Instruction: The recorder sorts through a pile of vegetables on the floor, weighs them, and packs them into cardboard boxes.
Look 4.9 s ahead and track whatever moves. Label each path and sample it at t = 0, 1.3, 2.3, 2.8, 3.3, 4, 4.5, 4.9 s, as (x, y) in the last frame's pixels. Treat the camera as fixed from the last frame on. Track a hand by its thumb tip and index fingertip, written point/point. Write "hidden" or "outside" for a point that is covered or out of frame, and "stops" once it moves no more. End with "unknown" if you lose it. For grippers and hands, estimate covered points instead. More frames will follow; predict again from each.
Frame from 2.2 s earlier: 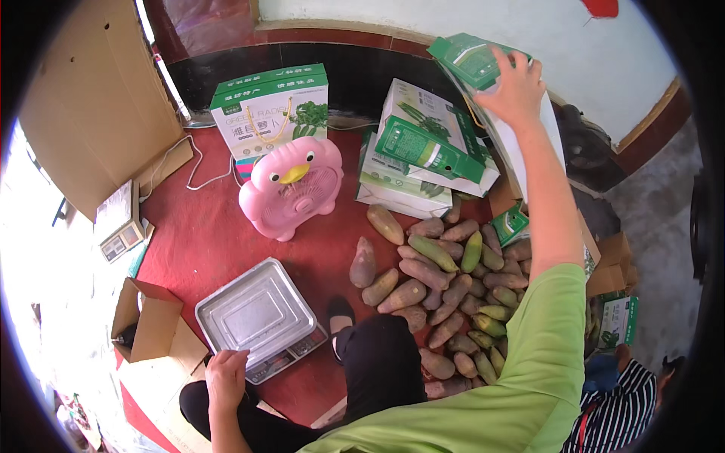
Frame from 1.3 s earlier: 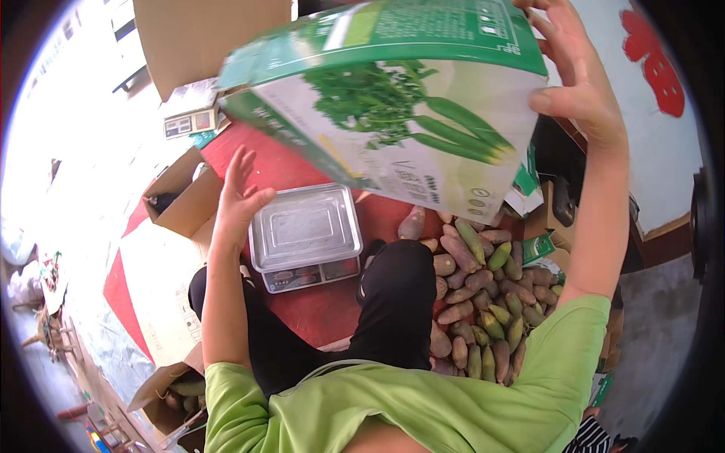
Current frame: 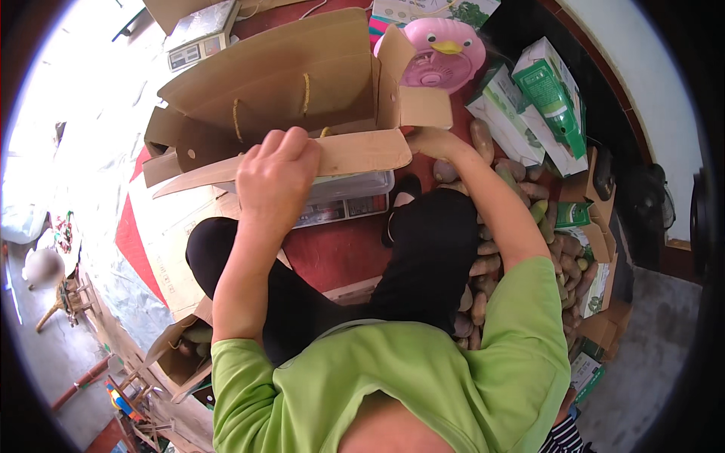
green and white cardboard box: (289, 111) (341, 131) (325, 130) (323, 133) (314, 136) (306, 134) (315, 134) (334, 132)
plump brownish radish: (464, 291) (464, 291) (456, 283) (451, 279) (501, 175) (331, 146) hidden hidden
left hand: (305, 159)/(304, 159) (260, 172)/(263, 162) (252, 190)/(264, 170) (256, 195)/(272, 173) (266, 191)/(276, 176) (273, 189)/(277, 180) (261, 187)/(272, 173) (253, 189)/(270, 169)
right hand: (393, 145)/(389, 128) (426, 288)/(426, 283) (453, 285)/(462, 280) (446, 293)/(459, 279) (492, 192)/(515, 160) (360, 164)/(335, 140) (339, 166)/(316, 145) (487, 145)/(485, 130)

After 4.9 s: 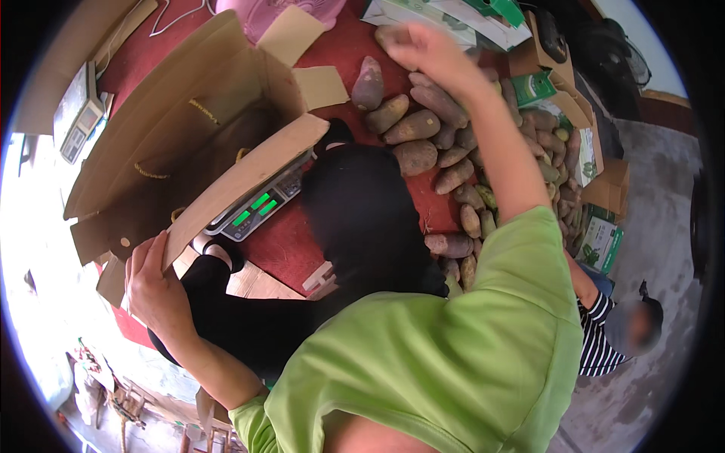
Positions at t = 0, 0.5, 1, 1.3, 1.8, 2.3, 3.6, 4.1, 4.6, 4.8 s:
green and white cardboard box: (198, 147) (195, 138) (201, 143) (195, 149) (183, 161) (162, 183) (200, 148) (194, 151) (195, 151) (190, 159)
pinkish-brown radish: (470, 221) (470, 221) (444, 196) (443, 192) (449, 152) (219, 101) hidden hidden (209, 194) (209, 194)
left hand: (159, 264)/(160, 234) (154, 263)/(154, 236) (157, 275)/(155, 239) (162, 270)/(159, 240) (169, 264)/(166, 239) (172, 254)/(170, 237) (164, 260)/(165, 232) (159, 265)/(158, 239) (166, 272)/(162, 243) (168, 270)/(166, 242)
right hand: (390, 55)/(381, 38) (433, 197)/(433, 195) (436, 180)/(437, 181) (443, 178)/(444, 185) (453, 170)/(446, 165) (302, 113)/(280, 81) (411, 46)/(394, 27) (460, 150)/(469, 142) (450, 128)/(463, 105) (451, 126)/(464, 106)

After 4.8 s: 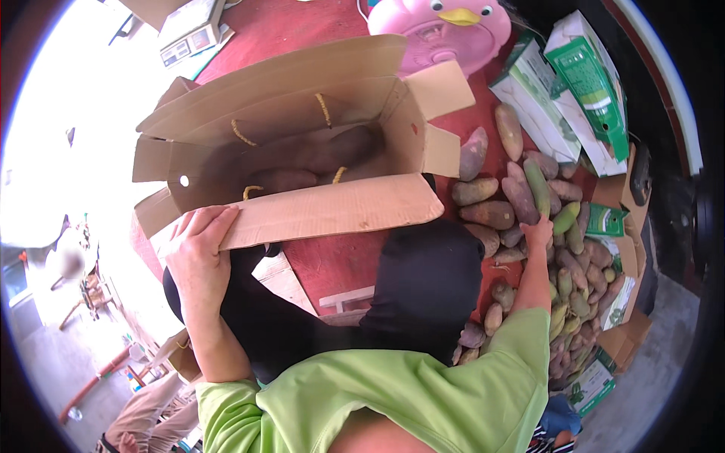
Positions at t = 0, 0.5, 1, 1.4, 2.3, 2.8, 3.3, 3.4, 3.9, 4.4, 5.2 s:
green and white cardboard box: (294, 147) (277, 149) (258, 154) (252, 155) (310, 142) (305, 140) (301, 141) (302, 142) (285, 145) (273, 149) (293, 145)
long purple radish: (521, 200) (524, 209) (526, 131) (296, 141) (301, 143) stops
purple-brown radish: (540, 247) (540, 247) (540, 247) (540, 247) (540, 247) (540, 247) (538, 244) (539, 245) (526, 236) (504, 115) (358, 143)
left hand: (219, 234)/(232, 210) (225, 231)/(237, 208) (233, 224)/(241, 210) (239, 225)/(244, 215) (220, 224)/(234, 203) (214, 229)/(229, 203) (215, 238)/(228, 209) (215, 238)/(229, 210) (224, 232)/(235, 207) (230, 227)/(241, 206) (224, 225)/(236, 203)
right hand: (522, 227)/(543, 213) (534, 228)/(537, 229) (574, 192)/(569, 137) (307, 142)/(334, 122) (547, 152)/(538, 147) (526, 255)/(528, 259) (533, 238)/(538, 249) (534, 236)/(537, 246) (533, 243)/(530, 243) (519, 190)/(534, 109) (435, 121)/(428, 70)

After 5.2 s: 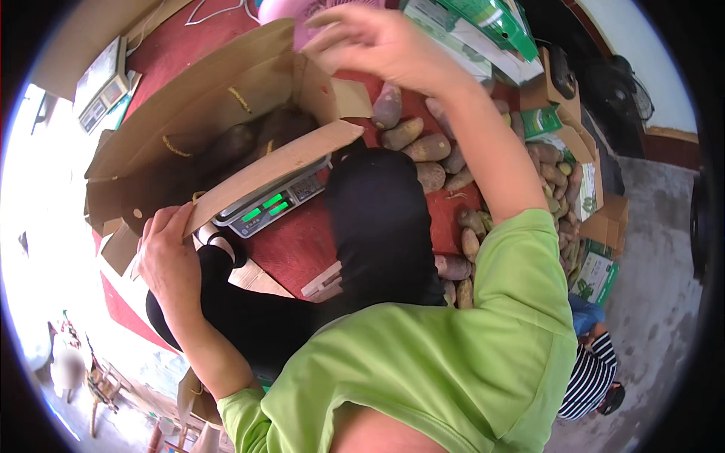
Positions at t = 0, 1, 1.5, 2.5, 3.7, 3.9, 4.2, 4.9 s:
green and white cardboard box: (221, 136) (230, 127) (245, 132) (213, 143) (189, 165) (196, 159) (224, 154) (238, 136)
tapered brownish radish: (460, 179) (460, 179) (476, 180) (466, 169) (200, 145) (201, 175) stops
left hand: (182, 231)/(186, 206) (174, 230)/(178, 206) (179, 244)/(178, 214) (195, 237)/(190, 210) (198, 225)/(196, 206) (195, 225)/(194, 208) (193, 224)/(186, 207) (145, 216)/(148, 202)
right hand: (330, 63)/(314, 29) (453, 201)/(456, 199) (451, 181)/(458, 183) (472, 181)/(468, 175) (201, 172)/(189, 132) (199, 143)/(193, 114) (429, 80)/(425, 60) (420, 267)/(420, 263)

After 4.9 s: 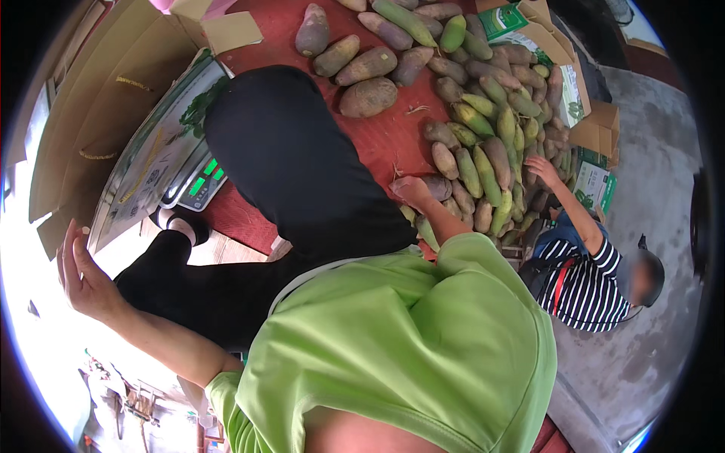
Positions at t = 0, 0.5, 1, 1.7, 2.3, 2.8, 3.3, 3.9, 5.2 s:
green and white cardboard box: (130, 125) (129, 161) (112, 157) (91, 156) (86, 173) (107, 180) (123, 166) (120, 140) (96, 162)
pale brown radish: (444, 160) (440, 159) (437, 159) (397, 83) (141, 72) (152, 112) stops
left hand: (74, 239)/(74, 225) (76, 233)/(74, 225) (93, 226)/(82, 224) (122, 233)/(107, 236) (108, 228)/(100, 231) (89, 234)/(85, 233) (77, 241)/(77, 229) (66, 251)/(68, 235) (112, 240)/(106, 242)
right hand: (393, 194)/(393, 189) (438, 156)/(437, 134) (430, 159)/(434, 152) (410, 94)/(420, 69) (146, 49)/(118, 39) (127, 63)/(109, 43) (405, 91)/(404, 77) (427, 193)/(429, 182) (433, 186)/(434, 166)

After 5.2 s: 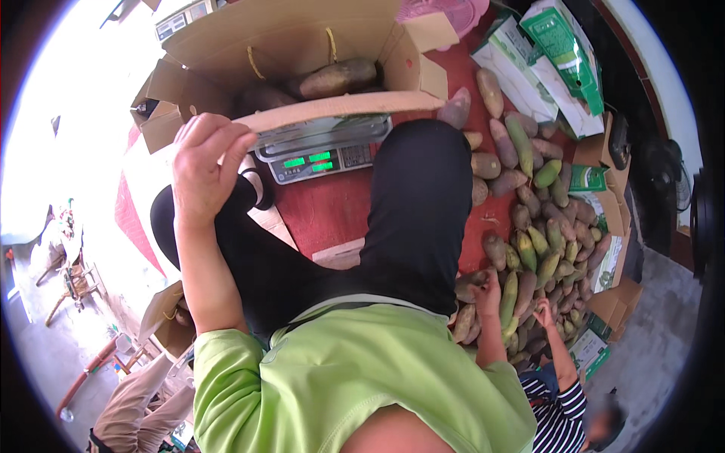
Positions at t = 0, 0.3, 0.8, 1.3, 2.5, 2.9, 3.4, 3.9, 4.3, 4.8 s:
green and white cardboard box: (300, 70) (284, 66) (267, 76) (271, 101) (289, 89) (267, 76) (292, 73) (265, 75) (155, 119) (134, 260)
greenish radish: (470, 287) (527, 174) (287, 41) (254, 102) hidden hidden hidden hidden hidden hidden
left hand: (253, 136)/(243, 132) (246, 143)/(243, 134) (252, 137)/(244, 128) (239, 124)/(233, 114) (157, 109)/(154, 101) (223, 111)/(208, 86) (238, 113)/(246, 105) (206, 125)/(209, 119) (120, 195)/(118, 194) (133, 313)/(134, 312)
right hand: (471, 286)/(481, 271) (539, 198)/(561, 168) (290, 32)/outside (389, 26)/(388, 3) (460, 203)/(458, 195) (488, 77)/(488, 69) outside outside outside (137, 200)/(141, 195)

